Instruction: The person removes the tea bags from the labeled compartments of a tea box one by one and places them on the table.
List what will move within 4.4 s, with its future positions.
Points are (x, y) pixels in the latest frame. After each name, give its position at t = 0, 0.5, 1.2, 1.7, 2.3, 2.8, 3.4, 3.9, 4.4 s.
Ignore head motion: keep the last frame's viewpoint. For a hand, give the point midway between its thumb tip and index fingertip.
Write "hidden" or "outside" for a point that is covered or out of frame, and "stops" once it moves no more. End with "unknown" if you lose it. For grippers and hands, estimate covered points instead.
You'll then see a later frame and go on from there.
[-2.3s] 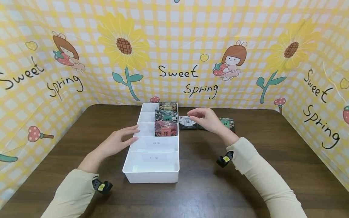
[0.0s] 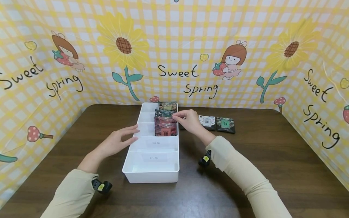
red tea bag: (165, 121) (166, 117) (171, 111) (178, 111) (184, 115) (191, 118) (194, 128) (191, 136) (190, 137)
right hand: (167, 116) (170, 109) (177, 102) (183, 103) (189, 106) (196, 110) (198, 119) (192, 126) (190, 127)

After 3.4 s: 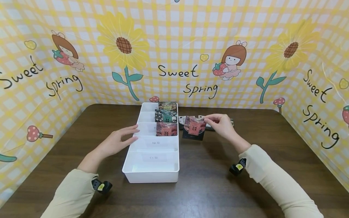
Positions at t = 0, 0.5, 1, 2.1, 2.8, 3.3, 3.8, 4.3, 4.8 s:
red tea bag: (194, 128) (191, 136) (190, 137) stops
red tea bag: (167, 130) (167, 130) (167, 130) (167, 130) (167, 130) (167, 129) (165, 128) (165, 122) (168, 115)
right hand: (198, 119) (192, 126) (189, 127) (188, 118) (169, 119) (166, 122) (166, 120) (166, 114) (172, 107)

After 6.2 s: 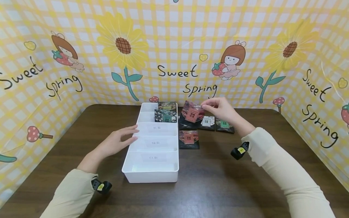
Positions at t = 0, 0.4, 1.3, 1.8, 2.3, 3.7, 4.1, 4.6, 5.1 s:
red tea bag: (192, 114) (201, 118) (209, 127) (209, 134) (208, 137) (205, 137) stops
right hand: (195, 107) (204, 110) (212, 119) (210, 124) (207, 127) (205, 123) (196, 116) (182, 110) (171, 111)

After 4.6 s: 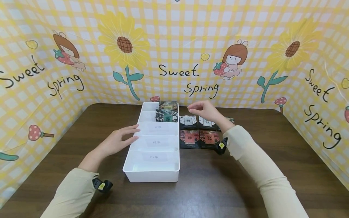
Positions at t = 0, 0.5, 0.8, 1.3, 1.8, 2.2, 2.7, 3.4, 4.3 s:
teal floral tea bag: (167, 116) (167, 116) (167, 116) (167, 116) (167, 116) (169, 112) (169, 109) (176, 106) (188, 110)
right hand: (183, 110) (172, 110) (170, 111) (169, 110) (170, 110) (171, 106) (173, 101) (180, 97) (193, 101)

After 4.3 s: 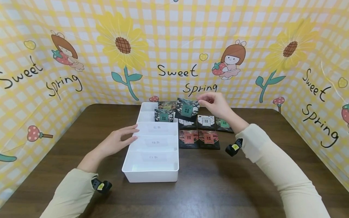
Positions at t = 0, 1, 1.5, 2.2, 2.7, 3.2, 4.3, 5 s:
teal floral tea bag: (187, 110) (207, 118) (218, 123) (231, 133) (233, 138) stops
right hand: (191, 101) (212, 110) (223, 115) (234, 125) (236, 129) (233, 126) (229, 127) (211, 116)

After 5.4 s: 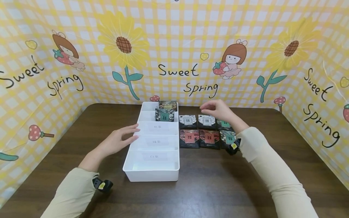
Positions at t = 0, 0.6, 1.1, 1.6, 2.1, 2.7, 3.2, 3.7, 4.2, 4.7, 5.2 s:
teal floral tea bag: (165, 115) (165, 115) (165, 115) (165, 115) (165, 115) (166, 111) (169, 105) (176, 100) (183, 102) (185, 108) (188, 114)
right hand: (195, 111) (178, 109) (169, 109) (167, 110) (166, 109) (168, 104) (172, 99) (182, 95) (189, 97) (192, 102) (195, 108)

